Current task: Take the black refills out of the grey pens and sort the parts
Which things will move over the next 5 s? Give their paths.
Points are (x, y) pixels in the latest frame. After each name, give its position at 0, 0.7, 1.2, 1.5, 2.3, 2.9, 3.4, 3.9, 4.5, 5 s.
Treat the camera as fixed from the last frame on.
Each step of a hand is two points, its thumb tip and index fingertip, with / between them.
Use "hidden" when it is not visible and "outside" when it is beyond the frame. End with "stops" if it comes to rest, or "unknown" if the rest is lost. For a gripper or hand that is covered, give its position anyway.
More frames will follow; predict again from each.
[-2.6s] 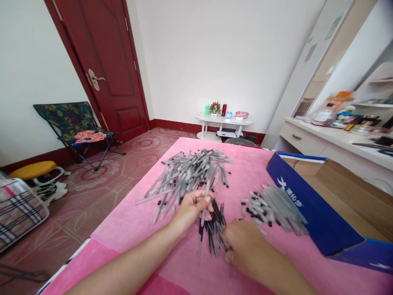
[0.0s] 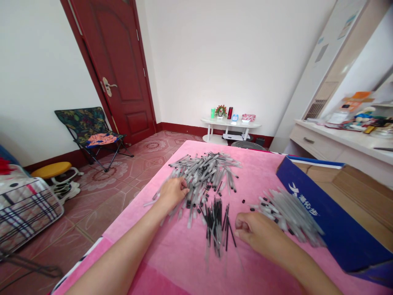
translucent grey pen: hidden (208, 194) (222, 209) (220, 213) (207, 208) (211, 216) (212, 206) (211, 193) stops
left hand: (188, 190)/(186, 188) (205, 197)/(209, 195) (222, 212)/(224, 213) (223, 216)/(220, 220) (213, 194)/(220, 196) (221, 203)/(227, 205) (213, 192)/(214, 188) (216, 195)/(216, 191) (213, 192)/(210, 191) (215, 195)/(212, 194)
right hand: (243, 232)/(241, 235) (232, 213)/(231, 197) (230, 205)/(226, 222) (229, 211)/(239, 229) (266, 200)/(261, 199) (260, 198)/(254, 192) (227, 212)/(224, 214) (226, 209)/(222, 220) (221, 216)/(229, 224) (224, 212)/(227, 219)

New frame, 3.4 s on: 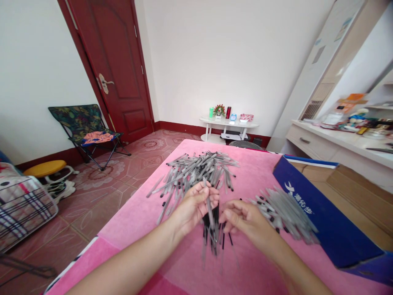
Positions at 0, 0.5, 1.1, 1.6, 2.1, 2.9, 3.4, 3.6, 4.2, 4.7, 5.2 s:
translucent grey pen: (209, 205) (209, 191) (207, 193) (207, 193) (206, 193) (207, 194) (200, 187) (203, 190) (179, 172) (212, 195) (291, 203)
left hand: (210, 190)/(212, 187) (213, 194)/(214, 190) (210, 191)/(207, 189) (212, 193)/(209, 192) (211, 193)/(208, 192) (212, 194)/(210, 192) (204, 186)/(202, 185) (209, 191)/(207, 189) (183, 168)/(183, 170) (217, 198)/(223, 199) (222, 210)/(226, 210)
right hand: (224, 211)/(221, 212) (224, 208)/(219, 219) (218, 214)/(226, 222) (221, 210)/(224, 218) (223, 208)/(224, 220) (220, 211)/(225, 221) (223, 210)/(225, 221) (223, 209)/(222, 217) (222, 231)/(238, 241) (219, 214)/(226, 227) (296, 205)/(300, 212)

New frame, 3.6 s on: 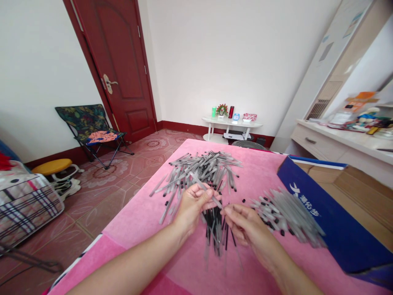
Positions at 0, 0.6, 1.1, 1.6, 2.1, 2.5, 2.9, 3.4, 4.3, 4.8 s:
translucent grey pen: (206, 190) (182, 171) (215, 196) (296, 204) hidden hidden hidden hidden hidden hidden
left hand: (213, 191)/(210, 189) (186, 168)/(186, 170) (220, 198)/(226, 200) (225, 211)/(229, 211) (222, 202)/(224, 203) (222, 202)/(224, 203) (189, 193)/(185, 191) (182, 199)/(183, 201) (184, 185)/(183, 183) (171, 200)/(169, 194)
right hand: (227, 210)/(226, 218) (226, 232)/(242, 243) (222, 215)/(229, 228) (302, 207)/(306, 214) (276, 211)/(280, 218) (268, 212)/(267, 211) (258, 205)/(259, 201) (248, 205)/(244, 202) (281, 198)/(281, 195) (286, 201)/(287, 200)

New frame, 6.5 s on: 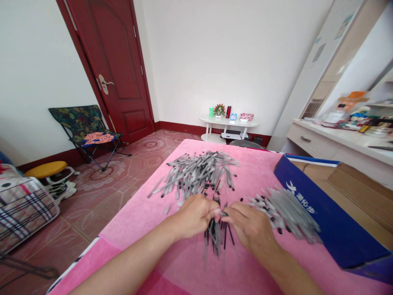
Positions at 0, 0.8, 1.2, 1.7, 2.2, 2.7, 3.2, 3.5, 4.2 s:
translucent grey pen: (220, 212) (220, 210) (220, 210) (218, 209) (220, 210) (220, 211) (217, 205) (198, 189) (208, 200)
left hand: (218, 212)/(216, 220) (218, 213)/(215, 217) (219, 211)/(216, 218) (218, 210)/(215, 216) (218, 211)/(213, 216) (218, 212)/(214, 218) (216, 205)/(216, 215) (203, 180)/(206, 182) (200, 181)/(202, 180)
right hand: (225, 217)/(224, 217) (227, 209)/(231, 220) (228, 213)/(226, 216) (226, 210)/(226, 211) (227, 211)/(227, 217) (228, 211)/(230, 219) (266, 201)/(265, 200) (238, 203)/(234, 202) (219, 213)/(213, 217)

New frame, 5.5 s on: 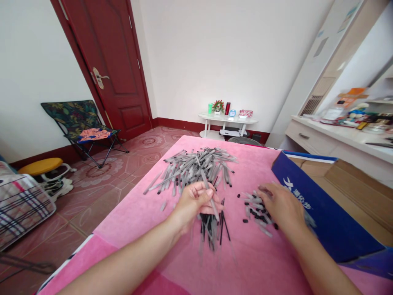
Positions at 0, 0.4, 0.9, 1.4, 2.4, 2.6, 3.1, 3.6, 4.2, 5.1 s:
translucent grey pen: (209, 195) (213, 195) (203, 182) (212, 197) (179, 163) (187, 170) (205, 187) (251, 183) (292, 198) hidden
black pen refill: hidden hidden hidden hidden (236, 184) (231, 192) (223, 213) hidden hidden hidden
left hand: (213, 190)/(213, 191) (220, 197)/(219, 195) (209, 186)/(207, 182) (212, 199)/(212, 197) (177, 160)/(178, 160) (184, 165)/(186, 165) (202, 178)/(205, 180) (206, 183)/(207, 183) (184, 180)/(180, 184) (185, 192)/(182, 189)
right hand: (262, 192)/(260, 189) (233, 193)/(221, 196) (218, 212)/(212, 210) (224, 203)/(221, 197) (242, 195)/(239, 203) (240, 204)/(243, 213) (221, 209)/(219, 211) (256, 195)/(253, 188) (294, 199)/(296, 198) (254, 196)/(254, 198)

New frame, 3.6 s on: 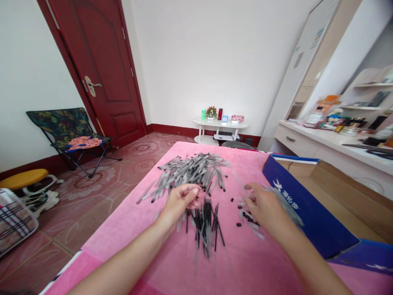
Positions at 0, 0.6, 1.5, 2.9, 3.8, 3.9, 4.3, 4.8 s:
translucent grey pen: (241, 187) (280, 199) hidden hidden hidden hidden hidden hidden
translucent grey pen: hidden hidden hidden (212, 167) (207, 161) (210, 163) (205, 166) (206, 164)
left hand: (198, 189)/(200, 188) (178, 187)/(174, 191) (179, 198)/(176, 196) (216, 173)/(219, 171) (209, 165)/(212, 161) (214, 168)/(218, 165) (217, 171)/(216, 175) (217, 170)/(216, 171)
right hand: (246, 198)/(244, 192) (282, 200)/(284, 199) (244, 200)/(245, 201) (219, 175)/(215, 181) (220, 173)/(218, 181) (219, 173)/(215, 181) (212, 181)/(210, 184) (216, 179)/(214, 176)

